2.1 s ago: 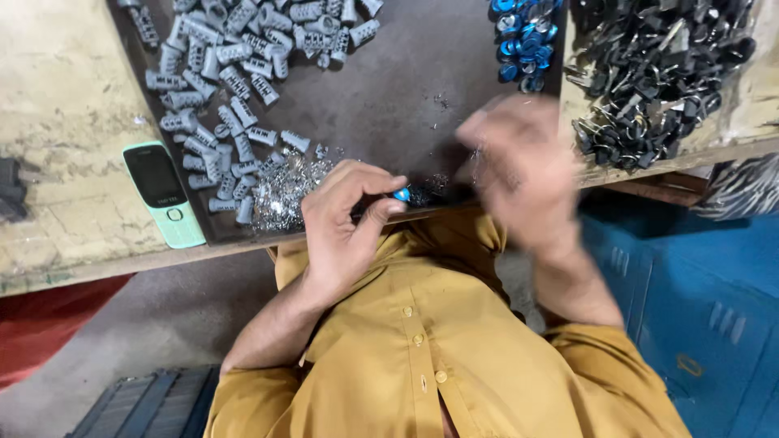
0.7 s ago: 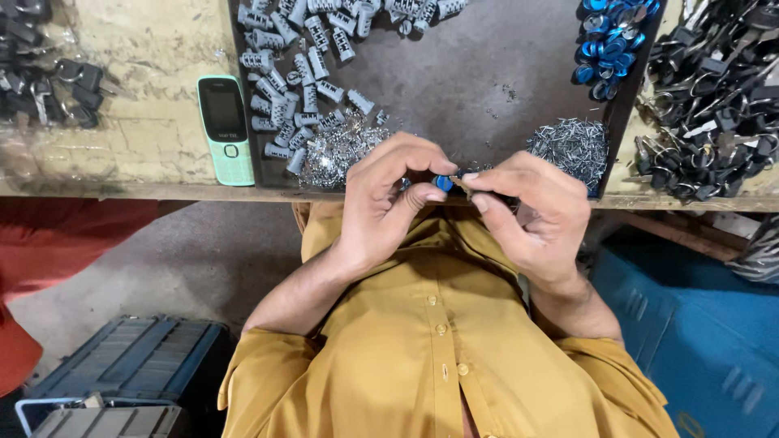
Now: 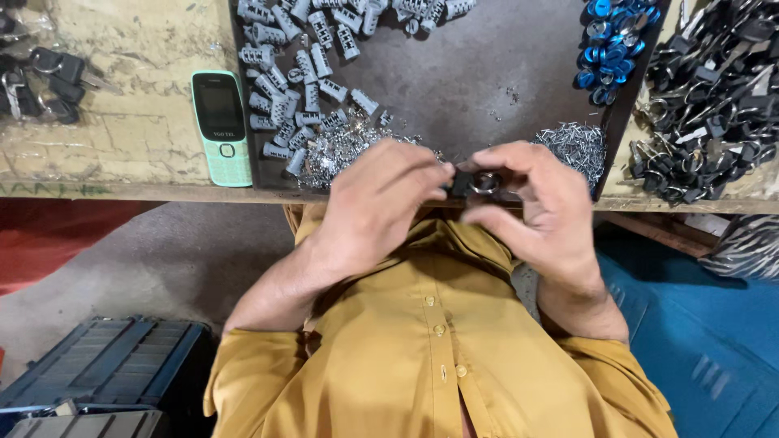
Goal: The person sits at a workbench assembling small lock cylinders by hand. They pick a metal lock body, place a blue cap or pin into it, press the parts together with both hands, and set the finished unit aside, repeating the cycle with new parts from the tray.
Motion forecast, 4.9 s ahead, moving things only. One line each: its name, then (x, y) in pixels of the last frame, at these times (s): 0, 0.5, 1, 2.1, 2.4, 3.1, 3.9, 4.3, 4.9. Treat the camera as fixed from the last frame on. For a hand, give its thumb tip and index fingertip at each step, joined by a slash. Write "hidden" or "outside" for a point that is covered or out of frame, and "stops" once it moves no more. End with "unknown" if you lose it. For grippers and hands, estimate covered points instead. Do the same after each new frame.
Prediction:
grey lock cylinder with blue cap: (425, 123) (411, 79) (401, 67) stops
bunch of black-headed keys: (475, 184) (458, 86) (441, 43) stops
left hand: (443, 199)/(450, 174) (367, 148)/(355, 125) (348, 145)/(340, 134) (348, 166)/(342, 169) (374, 150)/(364, 147) (417, 198)/(407, 200) (425, 184)/(417, 183) stops
right hand: (469, 211)/(485, 166) (447, 94)/(447, 75) (431, 123)/(419, 114) (393, 123)/(397, 106) (582, 3)/outside (420, 201)/(436, 188) (513, 142)/(525, 125) (509, 144)/(511, 129) (507, 142)/(515, 133)

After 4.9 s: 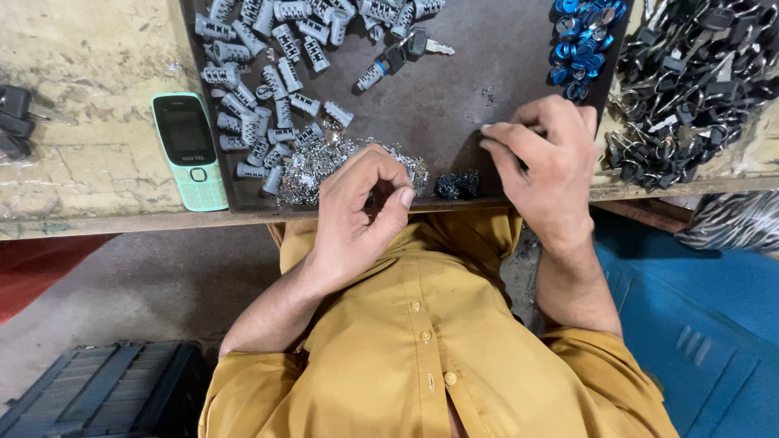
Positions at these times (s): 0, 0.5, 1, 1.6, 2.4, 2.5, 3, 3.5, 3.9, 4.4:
left hand: (407, 193)/(396, 191) (436, 197)/(432, 200) (442, 204)/(441, 205) (441, 203)/(439, 206) (439, 216)/(436, 216) (441, 217)/(437, 218) (463, 202)/(463, 208) (461, 206)/(461, 206) (465, 206)/(460, 208) (466, 201)/(465, 205)
right hand: (485, 142)/(492, 134) (459, 206)/(464, 200) (456, 198)/(471, 193) (460, 202)/(464, 189) (577, 162)/(586, 165) (582, 153)/(594, 168) (473, 218)/(494, 210) (469, 210)/(492, 204) (462, 211)/(488, 208) (468, 201)/(492, 197)

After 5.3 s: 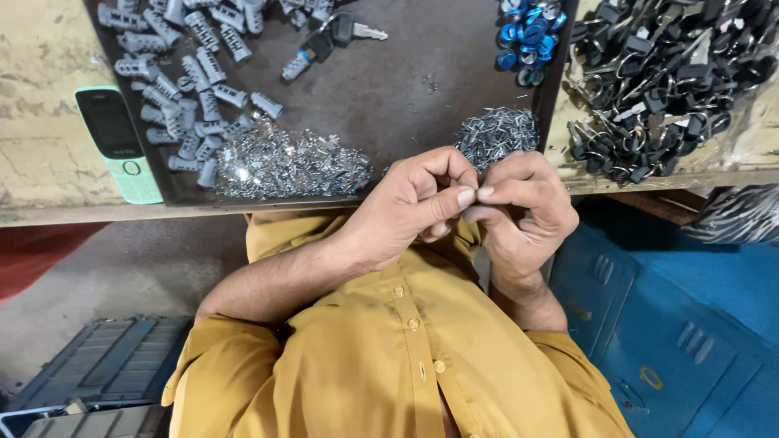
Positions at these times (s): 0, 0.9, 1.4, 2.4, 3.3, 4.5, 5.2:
grey slotted lock cylinder: hidden hidden hidden hidden hidden (362, 217) (323, 190)
left hand: (469, 193)/(467, 196) (506, 151)/(501, 158) (499, 179)/(492, 181) (283, 171)/(285, 179) (264, 161)/(265, 169) (359, 216)/(335, 218) (311, 213)/(305, 202)
right hand: (463, 208)/(487, 194) (516, 162)/(531, 146) (496, 183)/(524, 180) outside outside (367, 204)/(364, 203) (326, 188)/(335, 178)

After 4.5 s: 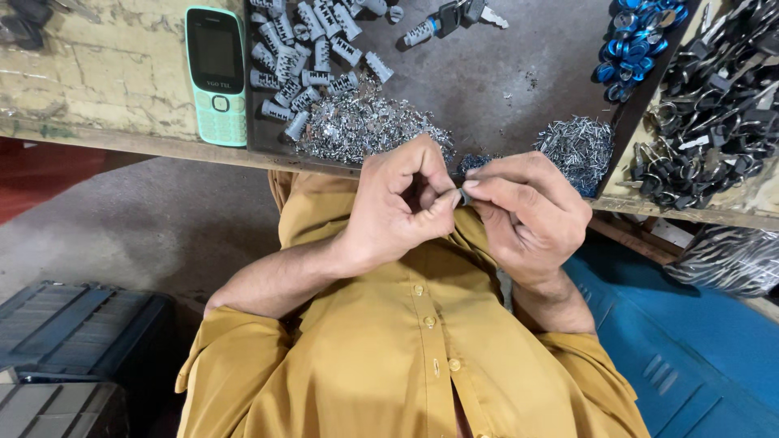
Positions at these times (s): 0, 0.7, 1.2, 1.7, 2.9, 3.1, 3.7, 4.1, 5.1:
grey lock cylinder with blue cap: (421, 32) (421, 32) (421, 32) (421, 32) (421, 32) (421, 32) (421, 32) (421, 32) (413, 83)
bunch of black-headed keys: (465, 13) (465, 13) (465, 13) (465, 13) (465, 13) (465, 13) (465, 13) (465, 13) (468, 101)
grey slotted lock cylinder: (463, 195) (435, 161) hidden hidden (447, 167) (447, 167) (449, 169) (447, 177) hidden
blue lock cap: hidden hidden hidden hidden (475, 153) (537, 97) (479, 162) (457, 178) (396, 134)
left hand: (456, 194)/(433, 192) (417, 182)/(425, 167) (381, 147)/(377, 128) (401, 155)/(395, 134) (444, 180)/(439, 170) (430, 166)/(426, 159) (446, 183)/(441, 173) (447, 186)/(442, 179) (393, 138)/(399, 122)
right hand: (470, 183)/(476, 180) (426, 161)/(450, 151) (383, 13)/outside outside (476, 166)/(493, 141) (543, 110)/(549, 88) (484, 171)/(491, 138) (460, 188)/(463, 168) (464, 96)/(471, 74)

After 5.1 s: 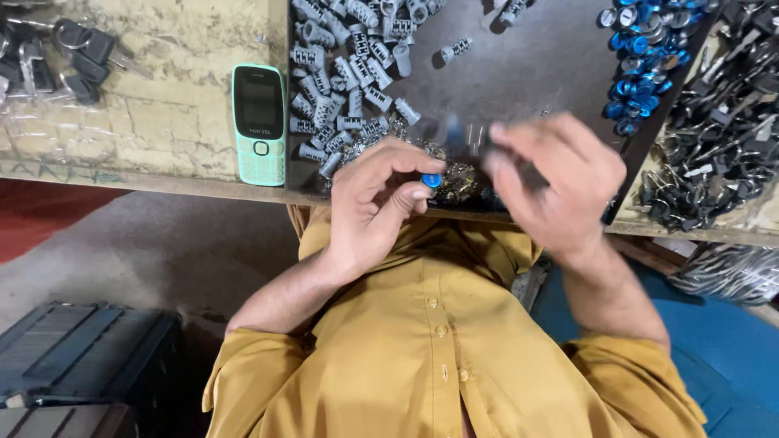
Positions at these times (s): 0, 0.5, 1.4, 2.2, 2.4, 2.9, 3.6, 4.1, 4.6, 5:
bunch of black-headed keys: (494, 146) (479, 240) (503, 200) (514, 203) (492, 227) (468, 196) hidden hidden hidden hidden
grey slotted lock cylinder: hidden hidden (439, 207) (465, 228) (450, 216) (444, 201) hidden hidden hidden hidden
blue lock cap: (431, 180) (454, 219) (450, 215) (476, 235) (459, 225) (457, 202) hidden hidden hidden hidden
left hand: (429, 184)/(434, 168) (450, 222)/(460, 205) (452, 217)/(455, 200) (463, 232)/(476, 226) (461, 228)/(460, 210) (467, 220)/(462, 183) (408, 175)/(402, 154) (401, 196)/(399, 185) (421, 208)/(416, 194) (451, 242)/(444, 241)
right hand: (494, 146)/(501, 128) (489, 232)/(478, 220) (462, 267)/(478, 204) (445, 263)/(490, 205) (485, 229)/(481, 192) (470, 209)/(459, 169) (433, 178)/(424, 148) (447, 178)/(441, 156) (457, 192)/(453, 177) (454, 243)/(468, 235)

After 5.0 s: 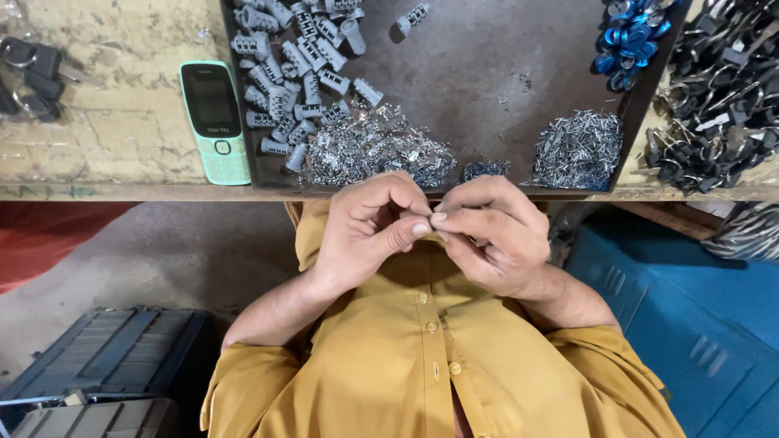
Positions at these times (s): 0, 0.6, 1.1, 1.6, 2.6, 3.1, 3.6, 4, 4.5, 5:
left hand: (425, 222)/(420, 222) (418, 214)/(408, 209) (415, 211)/(405, 208) (465, 193)/(461, 195) (473, 205)/(471, 205) (474, 208)/(468, 209) (477, 217)/(471, 216) (484, 197)/(481, 203) stops
right hand: (431, 223)/(442, 213) (486, 151)/(498, 130) (525, 123)/(524, 117) (488, 195)/(491, 190) (578, 175)/(583, 150) (612, 153)/(616, 146) (635, 139)/(637, 156) (495, 206)/(510, 201) (488, 203)/(509, 196) (509, 188)/(528, 178)

